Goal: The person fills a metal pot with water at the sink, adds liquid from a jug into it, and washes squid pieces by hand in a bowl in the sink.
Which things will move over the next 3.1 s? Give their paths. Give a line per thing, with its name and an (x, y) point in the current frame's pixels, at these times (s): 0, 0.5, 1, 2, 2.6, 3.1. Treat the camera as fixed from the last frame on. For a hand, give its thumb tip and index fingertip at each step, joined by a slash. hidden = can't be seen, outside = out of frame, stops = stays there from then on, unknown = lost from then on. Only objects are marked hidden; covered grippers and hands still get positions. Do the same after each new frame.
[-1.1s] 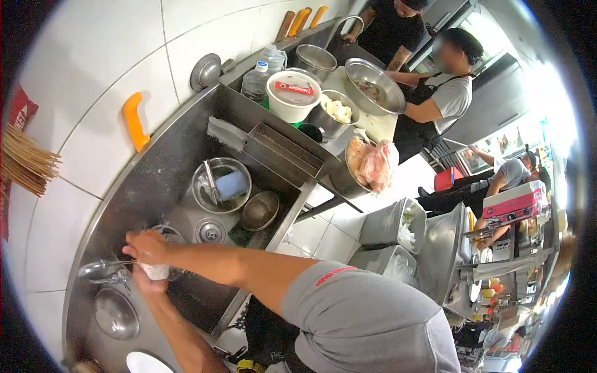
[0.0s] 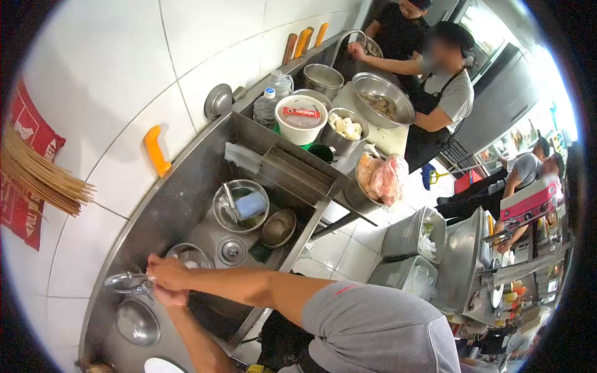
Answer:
white cloth: hidden (182, 285) (166, 269) hidden (229, 269) (166, 352)
left hand: (154, 272)/(157, 260) (158, 270)/(164, 259) (161, 273)/(164, 269) (205, 270)/(199, 269) (226, 274)/(220, 268) (202, 273)/(197, 272)
right hand: (156, 279)/(157, 276) (157, 271)/(161, 266) (157, 260)/(161, 258) (164, 277)/(161, 277) (198, 268)/(199, 272) (176, 349)/(169, 339)

